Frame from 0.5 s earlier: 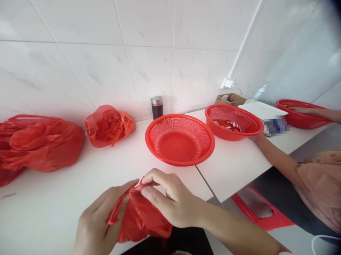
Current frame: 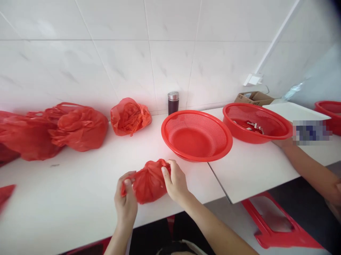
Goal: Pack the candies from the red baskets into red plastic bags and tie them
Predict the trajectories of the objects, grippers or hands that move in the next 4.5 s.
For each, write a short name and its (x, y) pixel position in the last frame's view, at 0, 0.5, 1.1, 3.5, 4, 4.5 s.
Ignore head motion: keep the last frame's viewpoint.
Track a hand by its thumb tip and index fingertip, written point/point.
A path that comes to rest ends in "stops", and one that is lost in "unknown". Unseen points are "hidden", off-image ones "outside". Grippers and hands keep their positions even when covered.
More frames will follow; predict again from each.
red plastic bag: (149, 182) (147, 181) (145, 171) outside outside (135, 173)
left hand: (126, 179)/(132, 175) (128, 170)/(132, 171) (127, 166)/(130, 166) outside outside (116, 175)/(118, 162)
right hand: (166, 168)/(165, 165) (166, 163)/(165, 162) (161, 153)/(161, 153) (155, 157)/(158, 156) (143, 161)/(146, 159) (142, 154)/(135, 165)

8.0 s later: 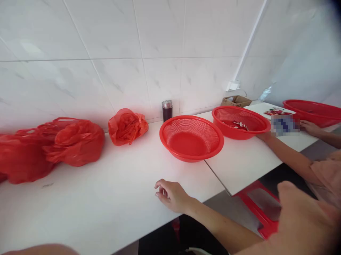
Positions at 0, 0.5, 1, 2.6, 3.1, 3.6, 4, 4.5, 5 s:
red plastic bag: hidden hidden hidden (122, 126) (98, 151) (129, 176) (152, 191) (158, 188) (170, 192)
red plastic basket: (191, 138) (191, 138) (193, 137) (238, 119) stops
red plastic basket: (240, 123) (240, 123) (246, 122) (189, 134) stops
right hand: (159, 194)/(155, 191) (240, 145)/(242, 142) (243, 128)/(248, 130) (157, 172)/(155, 169) (135, 143)/(135, 138) (138, 178)/(139, 179) (174, 162)/(175, 160) (192, 161)/(193, 160) (196, 169)/(193, 169)

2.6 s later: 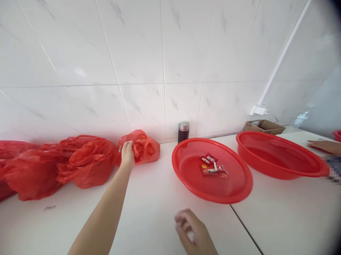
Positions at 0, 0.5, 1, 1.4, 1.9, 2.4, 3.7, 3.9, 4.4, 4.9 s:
red plastic bag: (135, 149) (105, 183) (134, 226) outside outside outside (191, 247) (193, 254) outside (194, 250)
left hand: (133, 142)/(135, 143) (70, 196)/(70, 199) (105, 221)/(106, 226) outside outside outside outside/(161, 235) outside/(160, 233) outside/(168, 234) (161, 231)/(156, 212)
right hand: (170, 222)/(167, 216) (146, 169)/(147, 161) (145, 234)/(146, 233) (196, 220)/(198, 215) (222, 221)/(223, 218) (229, 238)/(224, 234) (242, 247)/(216, 220) outside/(218, 223) (211, 178)/(201, 156) (204, 175)/(196, 163)

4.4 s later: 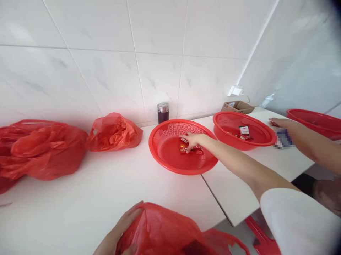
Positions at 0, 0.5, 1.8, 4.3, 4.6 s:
red plastic bag: (168, 232) (164, 215) (164, 207) hidden outside
handful of wrapped candies: (185, 145) (179, 146) (162, 200) hidden hidden
left hand: (136, 237)/(141, 208) (131, 207)/(131, 191) (125, 223)/(120, 203) unknown
right hand: (187, 155)/(179, 136) (180, 153)/(174, 143) unknown

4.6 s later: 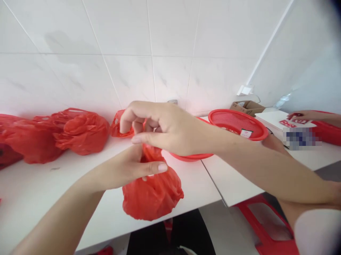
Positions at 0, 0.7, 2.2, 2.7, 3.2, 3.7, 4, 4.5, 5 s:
red plastic bag: (152, 190) (147, 178) (155, 195) (155, 178) (155, 194) (154, 193) (158, 201) (159, 193) (149, 190)
left hand: (119, 130)/(132, 133) (151, 158)/(155, 162) (140, 177)/(137, 189) (141, 168)/(140, 172) (136, 188)/(138, 189) (136, 175)/(143, 173) (142, 175)/(145, 182) (145, 174)/(145, 178) (118, 186)/(114, 202)
right hand: (140, 136)/(128, 138) (156, 159)/(153, 152) (167, 171)/(170, 172) (164, 165)/(165, 164) (168, 170)/(170, 173) (160, 180)/(167, 170) (162, 184)/(165, 179) (161, 180)/(166, 174) (176, 173)/(185, 181)

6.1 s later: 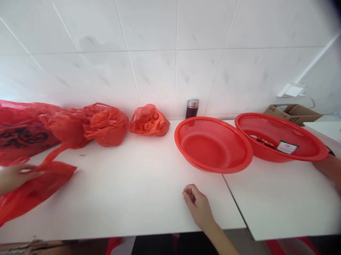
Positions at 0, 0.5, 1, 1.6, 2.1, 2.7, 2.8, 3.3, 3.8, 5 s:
red plastic bag: hidden hidden hidden hidden hidden (143, 127) (160, 153) (146, 183) (162, 186) (184, 202)
red plastic basket: (279, 138) (279, 138) (282, 132) (232, 131) (210, 142) stops
red plastic basket: (213, 145) (213, 145) (213, 145) (303, 142) (305, 147) stops
right hand: (185, 194)/(186, 197) (235, 179)/(235, 178) (288, 145)/(298, 147) (268, 173)/(271, 163) (225, 169)/(230, 164) (187, 181)/(186, 179) (178, 180)/(180, 166) (209, 173)/(212, 175) (206, 198)/(198, 188) (199, 189)/(197, 170)

